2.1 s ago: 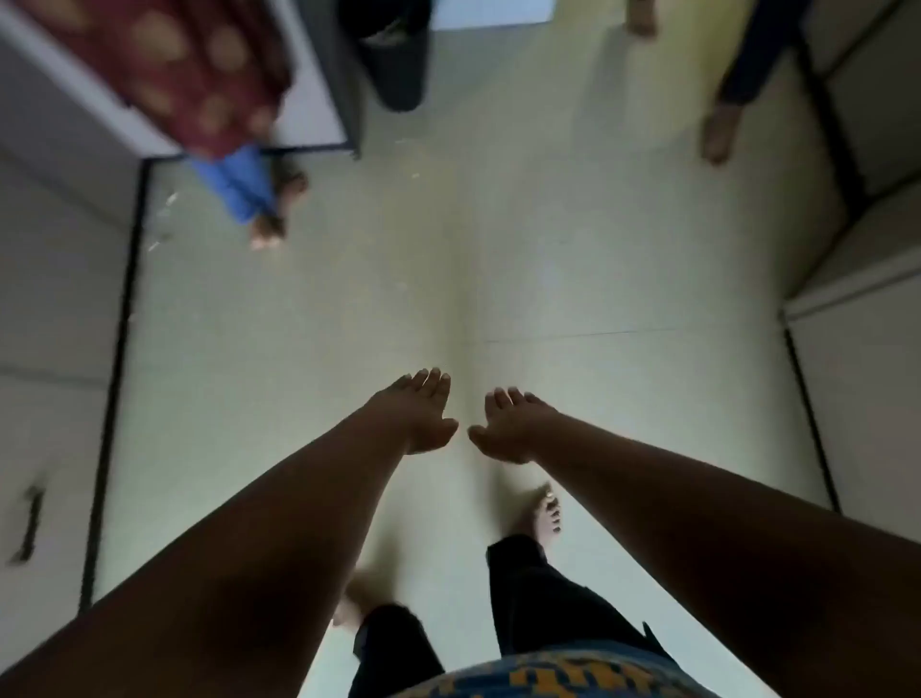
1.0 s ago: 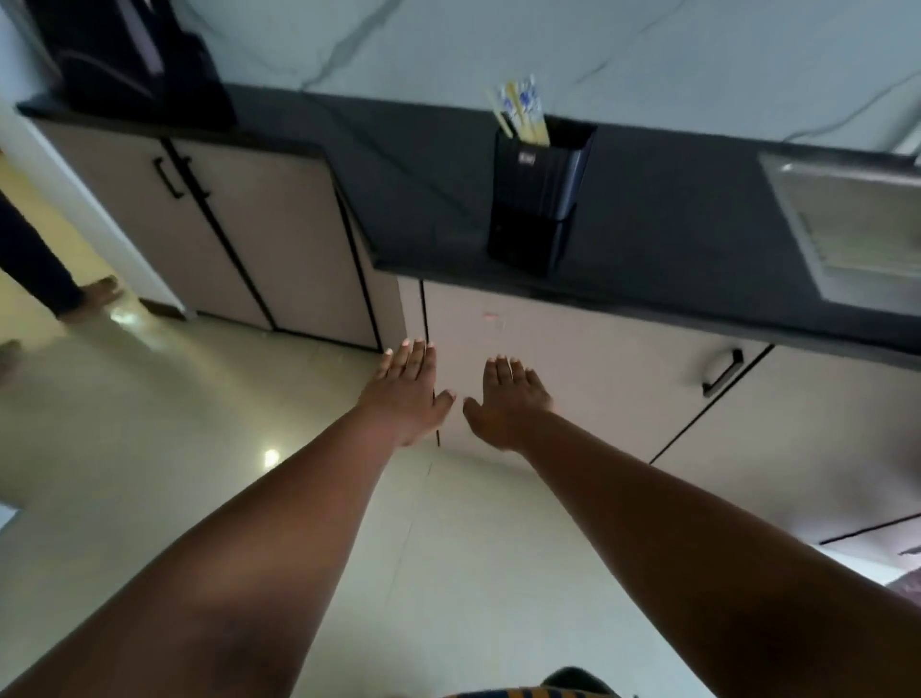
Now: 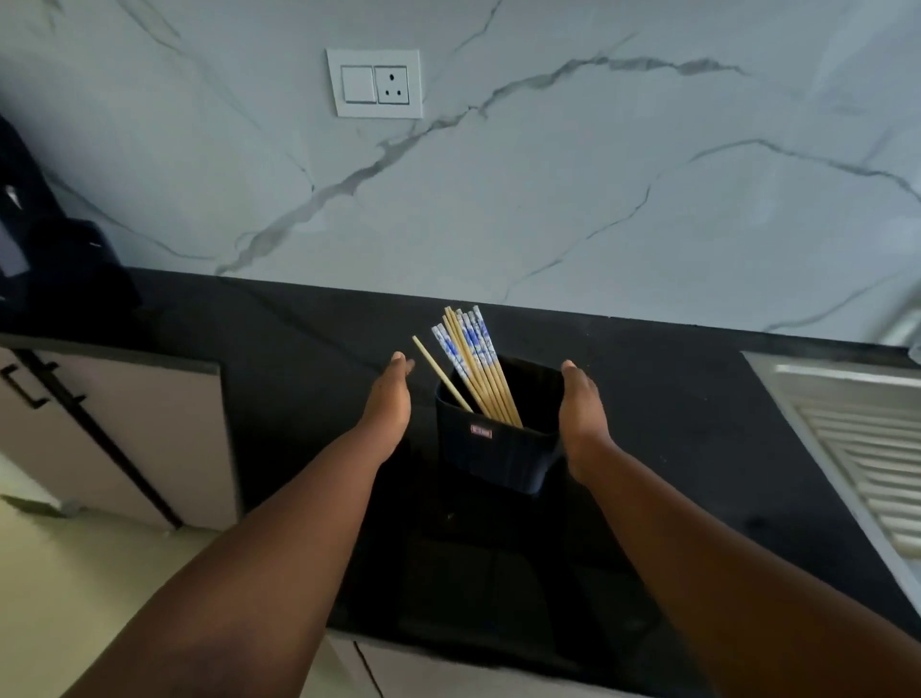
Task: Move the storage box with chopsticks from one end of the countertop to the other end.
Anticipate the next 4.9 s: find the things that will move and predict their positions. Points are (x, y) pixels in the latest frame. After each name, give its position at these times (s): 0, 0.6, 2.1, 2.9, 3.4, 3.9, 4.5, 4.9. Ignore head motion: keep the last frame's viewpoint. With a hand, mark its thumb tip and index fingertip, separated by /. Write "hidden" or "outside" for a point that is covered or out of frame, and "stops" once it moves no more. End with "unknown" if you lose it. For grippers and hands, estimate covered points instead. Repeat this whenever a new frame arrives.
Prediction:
left hand: (398, 356)/(414, 362) (444, 352)/(475, 371) unknown
right hand: (567, 363)/(566, 372) (554, 364)/(530, 370) unknown

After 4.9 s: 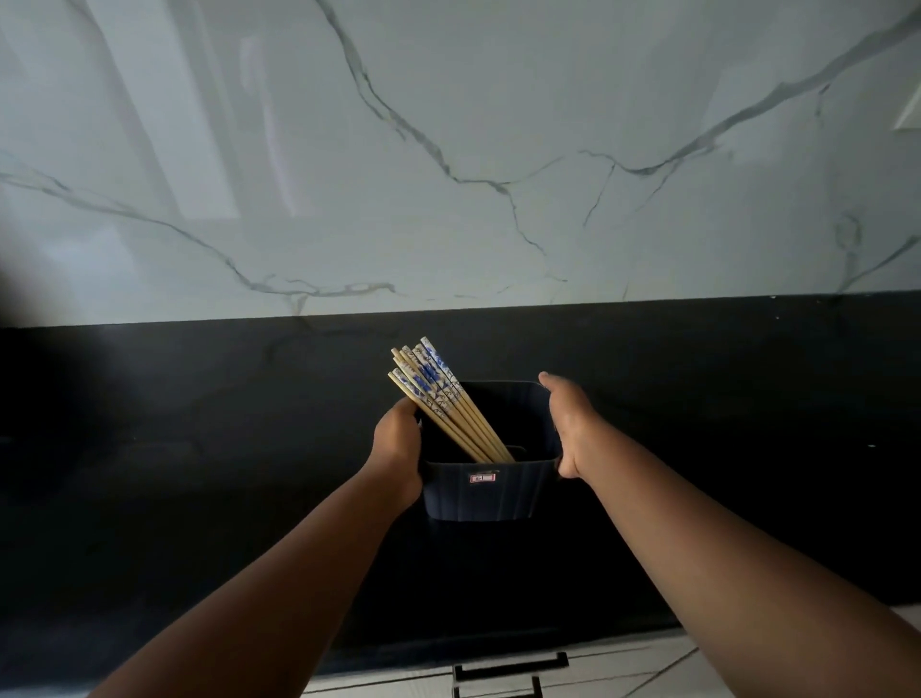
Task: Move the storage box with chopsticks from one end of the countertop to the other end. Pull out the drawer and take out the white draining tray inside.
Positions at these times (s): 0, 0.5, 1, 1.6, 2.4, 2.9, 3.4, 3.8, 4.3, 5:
beige drawer with black handle: (509, 663) (509, 663) (509, 663) (509, 663) (514, 678) (517, 674) outside outside outside outside
left hand: (418, 404)/(450, 410) (389, 450)/(398, 451) outside outside/(497, 662) outside/(494, 686) outside/(510, 658) outside/(510, 690) outside outside/(391, 690) outside
right hand: (538, 378)/(546, 406) (579, 436)/(567, 451) outside/(545, 673) outside/(529, 655) outside/(534, 694) outside outside outside outside/(637, 677) outside

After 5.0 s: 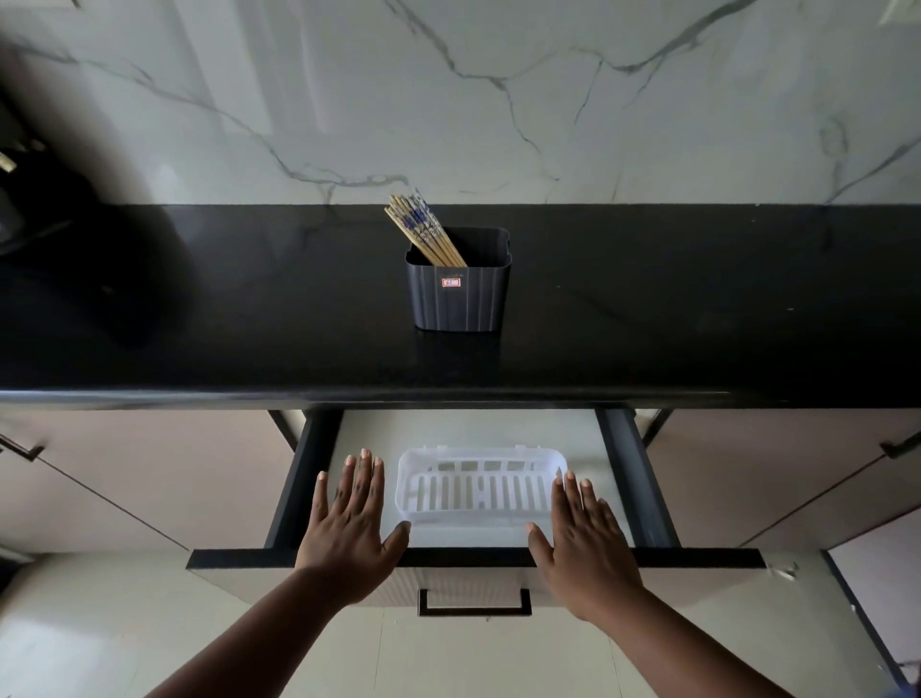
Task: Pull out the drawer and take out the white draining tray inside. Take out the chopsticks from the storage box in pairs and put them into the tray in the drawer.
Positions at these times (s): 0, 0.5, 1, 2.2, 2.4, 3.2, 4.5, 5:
dark ribbed storage box: (459, 281) (459, 281) (459, 281) (450, 294) stops
pair of blue-patterned wooden chopsticks: hidden hidden hidden hidden hidden hidden (443, 189) (449, 168)
left hand: (404, 517)/(373, 456) (425, 467)/(395, 402) (394, 252)/(359, 217) (375, 252)/(429, 273) (370, 248)/(410, 267) (401, 256)/(406, 258) (425, 148)/(439, 150) (461, 100)/(467, 111)
right hand: (533, 520)/(562, 472) (529, 431)/(553, 384) (468, 229)/(497, 195) (498, 265)/(507, 274) (500, 263)/(521, 262) (426, 271)/(432, 264) (419, 165)/(426, 160) (436, 133)/(438, 129)

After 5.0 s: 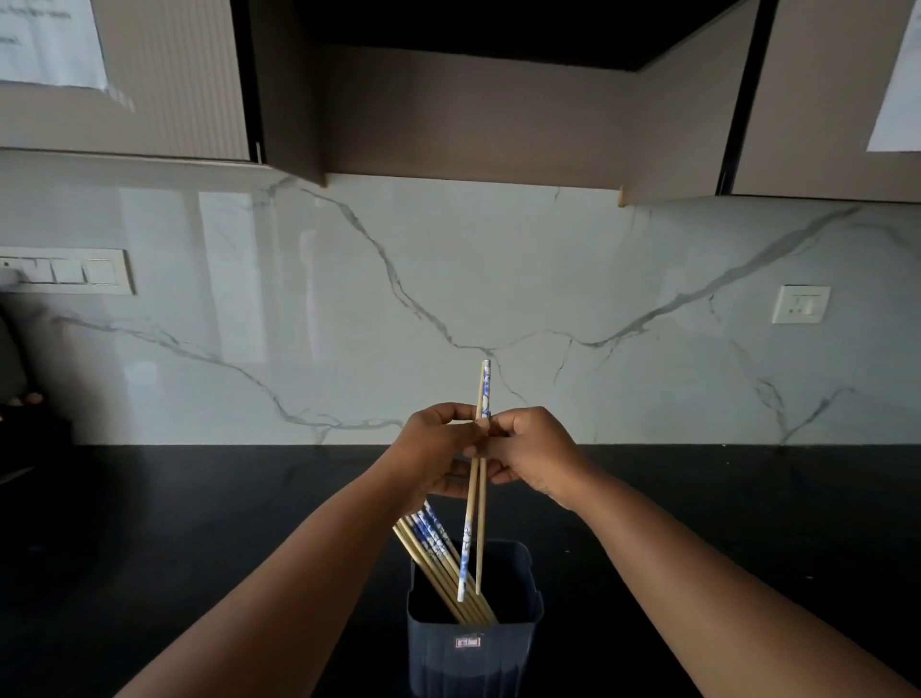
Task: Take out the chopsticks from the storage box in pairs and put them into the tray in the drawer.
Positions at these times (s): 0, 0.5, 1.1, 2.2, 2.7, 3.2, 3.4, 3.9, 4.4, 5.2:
pair of blue-patterned wooden chopsticks: (476, 479) (483, 453) (487, 472) (470, 471) (468, 483) outside outside outside outside outside
left hand: (488, 422)/(491, 426) (465, 400)/(476, 408) (484, 408)/(491, 408) (461, 414)/(465, 413) (459, 422)/(463, 424) (379, 565)/(362, 521) (371, 614)/(343, 562) (387, 652)/(361, 596) stops
right hand: (465, 448)/(465, 443) (501, 433)/(473, 418) (488, 478)/(464, 474) (466, 483)/(470, 477) (462, 496)/(460, 492) outside outside outside outside outside

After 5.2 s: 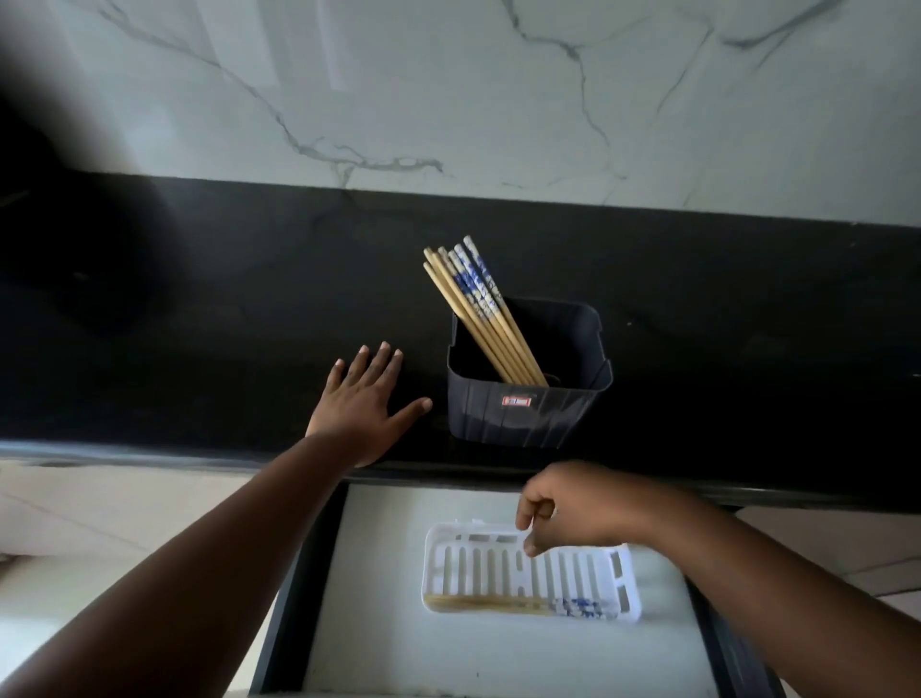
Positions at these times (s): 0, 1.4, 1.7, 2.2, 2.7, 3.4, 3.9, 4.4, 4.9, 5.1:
pair of blue-patterned wooden chopsticks: hidden hidden hidden (513, 295) (564, 203) (555, 259) (558, 259) (543, 264) (538, 264) (534, 267)
left hand: (425, 400)/(398, 346) (430, 249)/(417, 246) (447, 273)/(435, 243) (462, 248)/(467, 241) (504, 47)/(515, 51) (518, 69)/(525, 83) (513, 86)/(521, 89) (494, 86)/(505, 85) (484, 85)/(499, 82) (485, 82)/(503, 81)
right hand: (522, 555)/(519, 534) (482, 312)/(492, 311) (482, 312)/(488, 312) (506, 277)/(510, 277) (603, 163)/(553, 156) (581, 310)/(551, 295) (578, 299)/(547, 285) (532, 278)/(532, 266) (528, 290)/(528, 287) (528, 289)/(524, 286)

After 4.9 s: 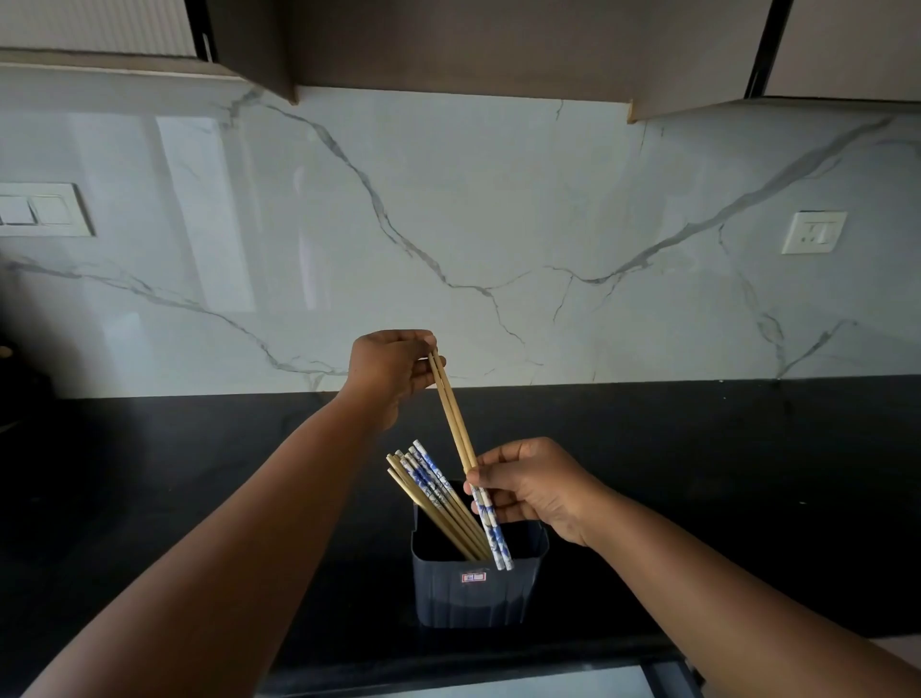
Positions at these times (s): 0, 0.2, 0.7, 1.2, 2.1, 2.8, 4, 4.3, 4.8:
pair of blue-patterned wooden chopsticks: (471, 461) (467, 463) (475, 511) outside outside outside hidden hidden hidden
pair of blue-patterned wooden chopsticks: hidden hidden hidden hidden hidden hidden hidden (445, 509) (474, 457)
left hand: (422, 345)/(431, 344) (422, 344)/(433, 344) (424, 375)/(433, 382) (375, 553)/(355, 528) (381, 583)/(351, 544) (380, 583)/(351, 544) (407, 538)/(395, 482) (398, 512)/(379, 468) (443, 405)/(437, 388)
right hand: (467, 479)/(467, 477) (466, 479)/(463, 476) (475, 533)/(471, 528) outside outside outside (438, 524)/(450, 516) (436, 535)/(454, 524) (456, 448)/(462, 448)

